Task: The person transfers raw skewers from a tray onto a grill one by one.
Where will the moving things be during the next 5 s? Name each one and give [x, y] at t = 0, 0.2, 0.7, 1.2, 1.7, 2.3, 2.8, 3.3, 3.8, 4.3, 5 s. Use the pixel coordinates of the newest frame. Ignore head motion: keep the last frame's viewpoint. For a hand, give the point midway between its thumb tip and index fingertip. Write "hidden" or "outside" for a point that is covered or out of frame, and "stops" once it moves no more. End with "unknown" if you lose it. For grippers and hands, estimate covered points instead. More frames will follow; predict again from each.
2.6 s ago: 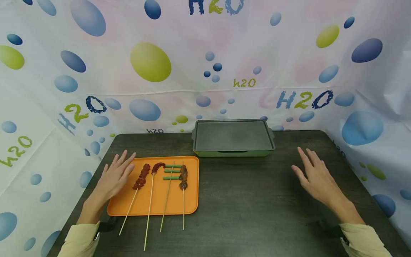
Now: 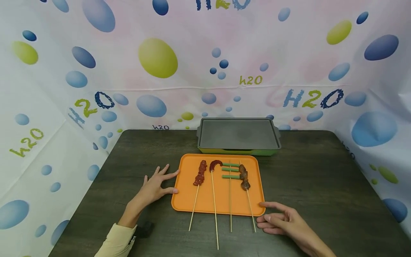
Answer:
orange plastic tray: [219, 184] [226, 183] [231, 184] [236, 184] stops
brown meat skewer: [245, 179] [245, 179] [262, 180] [263, 179] [255, 175] [236, 162] [220, 144] [214, 135] [211, 131] stops
right hand: [262, 211] [265, 211] [271, 214] [273, 215] [266, 215] [244, 198] [224, 177] [215, 162] [212, 156] [221, 163] [247, 184]

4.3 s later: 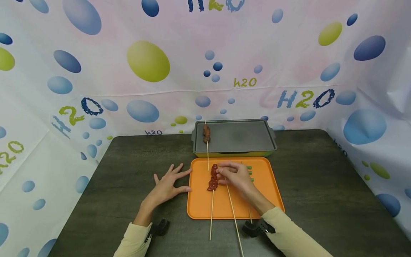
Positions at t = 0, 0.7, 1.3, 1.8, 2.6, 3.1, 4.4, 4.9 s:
green vegetable skewer: [247, 173] [247, 173] [243, 176] [244, 169] [236, 152] [225, 138] [223, 131] [222, 131]
right hand: [218, 167] [245, 187] [246, 202] [250, 198] [244, 188] [232, 173] [226, 155] [231, 161]

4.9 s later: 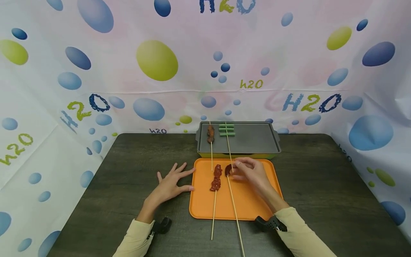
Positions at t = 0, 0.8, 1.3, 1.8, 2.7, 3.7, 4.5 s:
curved red sausage skewer: [228, 170] [228, 170] [229, 169] [229, 169] [245, 157] [246, 127] [243, 128]
right hand: [235, 162] [247, 203] [239, 209] [238, 211] [252, 209] [249, 165] [248, 160]

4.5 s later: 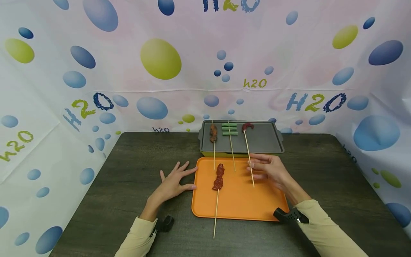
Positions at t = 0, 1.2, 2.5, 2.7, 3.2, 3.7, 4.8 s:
red meat chunk skewer: [219, 178] [219, 178] [221, 178] [221, 179] [224, 176] [230, 168] [264, 141]
right hand: [251, 160] [256, 190] [222, 202] [223, 204] [225, 204] [234, 201] [268, 163]

